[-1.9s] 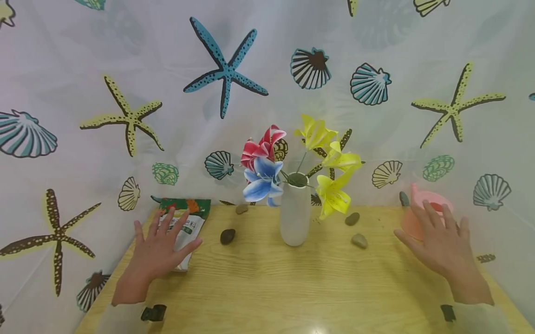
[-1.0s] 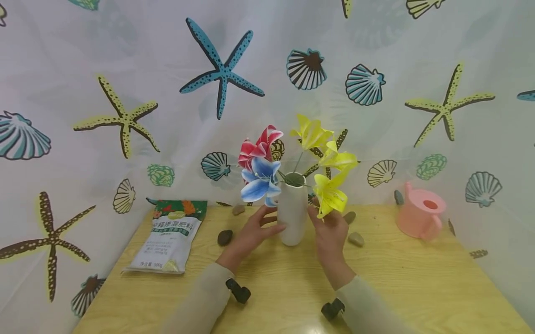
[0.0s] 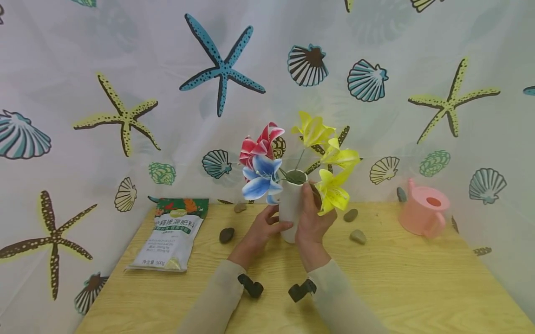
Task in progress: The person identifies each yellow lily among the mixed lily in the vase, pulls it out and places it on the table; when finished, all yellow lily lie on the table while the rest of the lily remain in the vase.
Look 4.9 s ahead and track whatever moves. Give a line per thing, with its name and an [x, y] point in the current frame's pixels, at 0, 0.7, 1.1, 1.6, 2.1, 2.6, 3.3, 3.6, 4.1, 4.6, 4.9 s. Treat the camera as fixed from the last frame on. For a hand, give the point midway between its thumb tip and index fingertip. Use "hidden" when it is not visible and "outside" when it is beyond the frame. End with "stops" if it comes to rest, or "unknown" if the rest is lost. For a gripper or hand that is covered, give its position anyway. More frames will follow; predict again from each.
yellow lily: [330, 190] [346, 186] [381, 173] [398, 191] [376, 224] [361, 241] [355, 245] [355, 245] [352, 239] stops
right hand: [302, 181] [311, 178] [338, 181] [369, 212] [359, 242] [348, 255] [344, 258] [345, 257] [337, 222] [317, 194] [310, 179]

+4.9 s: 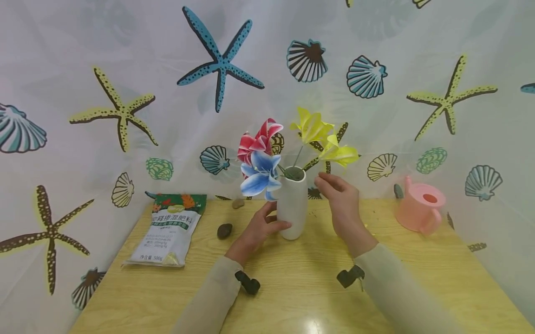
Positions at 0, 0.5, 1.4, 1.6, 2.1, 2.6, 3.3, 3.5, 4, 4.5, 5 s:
yellow lily: [335, 153] [335, 153] [335, 150] [339, 145] [359, 136] [378, 152] [400, 192] [400, 207] [391, 232] [379, 231] [381, 230]
right hand: [308, 175] [299, 166] [299, 160] [302, 157] [321, 152] [346, 172] [382, 214] [386, 229] [379, 249] [371, 249] [373, 248]

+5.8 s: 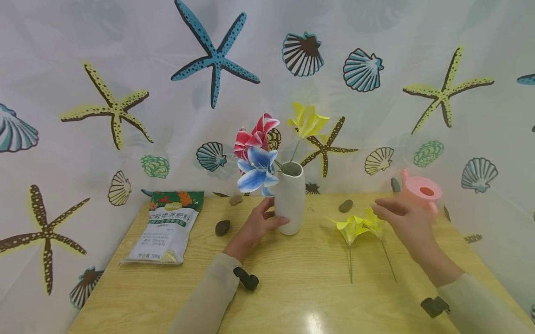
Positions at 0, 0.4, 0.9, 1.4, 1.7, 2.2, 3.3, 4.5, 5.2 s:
yellow lily: [307, 124] [307, 124] [307, 124] [307, 124] [307, 124] [313, 117] [355, 110] [418, 200] [407, 222]
right hand: [360, 201] [322, 177] [295, 156] [285, 151] [286, 150] [289, 144] [332, 141] [403, 219] [395, 237]

